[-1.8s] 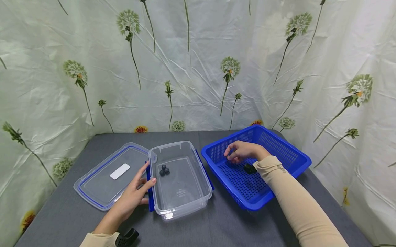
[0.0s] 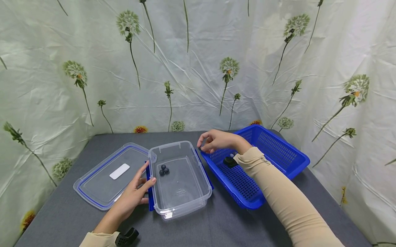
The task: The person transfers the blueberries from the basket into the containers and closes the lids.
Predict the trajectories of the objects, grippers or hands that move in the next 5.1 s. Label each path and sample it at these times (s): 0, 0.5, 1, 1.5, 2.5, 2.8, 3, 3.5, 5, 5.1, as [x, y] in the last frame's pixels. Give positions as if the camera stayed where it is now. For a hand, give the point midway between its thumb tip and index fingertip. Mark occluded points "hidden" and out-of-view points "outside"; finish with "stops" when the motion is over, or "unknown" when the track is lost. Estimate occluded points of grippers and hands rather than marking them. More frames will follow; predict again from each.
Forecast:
blueberry: [200, 148] [187, 151] [175, 160] [170, 166] [176, 188] [176, 188] [176, 188] hidden hidden hidden
right hand: [198, 150] [185, 152] [173, 162] [168, 167] [170, 162] [174, 158] [178, 155] [188, 148] [223, 142] [225, 143]

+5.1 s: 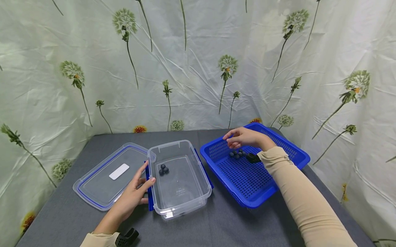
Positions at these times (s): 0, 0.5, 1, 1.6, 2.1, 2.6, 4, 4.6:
blueberry: [237, 156] [237, 156] [237, 156] [237, 157] [237, 157] [234, 154] [214, 138] [194, 138]
right hand: [225, 142] [231, 147] [235, 155] [237, 159] [236, 158] [234, 156] [211, 143] [191, 142]

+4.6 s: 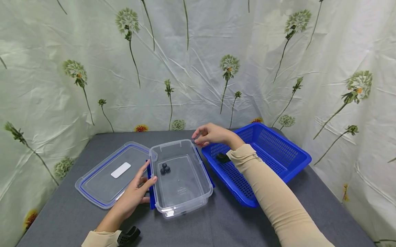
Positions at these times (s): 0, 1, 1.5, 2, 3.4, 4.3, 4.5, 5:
blueberry: [196, 137] [173, 153] [170, 164] stops
right hand: [193, 142] [169, 157] [168, 160] [168, 158] [189, 142] [213, 135] [218, 135] [227, 140]

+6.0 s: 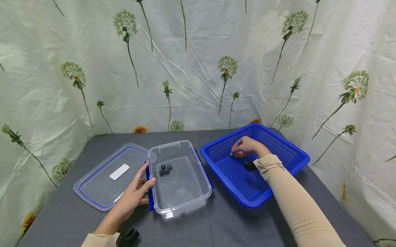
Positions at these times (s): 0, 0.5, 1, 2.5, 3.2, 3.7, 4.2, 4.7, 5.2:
blueberry: [231, 154] [231, 154] [230, 155] [227, 153] [221, 145] [214, 139] [197, 140] [179, 146] [167, 156]
right hand: [232, 152] [231, 156] [230, 157] [227, 155] [222, 146] [214, 141] [197, 141] [178, 148] [165, 158]

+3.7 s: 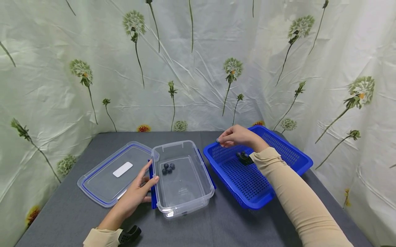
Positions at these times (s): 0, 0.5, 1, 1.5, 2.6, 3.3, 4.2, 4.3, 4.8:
blueberry: [218, 140] [202, 140] [183, 146] [171, 155] [160, 163] stops
right hand: [217, 142] [201, 142] [182, 147] [169, 157] [167, 158] [175, 148] [197, 140] [199, 139] [212, 136]

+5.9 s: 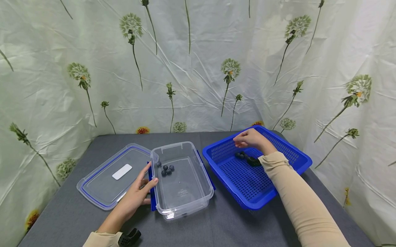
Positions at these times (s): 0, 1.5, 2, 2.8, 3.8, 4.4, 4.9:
blueberry: [241, 157] [237, 159] [237, 160] [232, 154] [229, 142] [205, 141] [186, 145]
right hand: [233, 141] [233, 157] [233, 158] [231, 154] [228, 142] [205, 142] [186, 146]

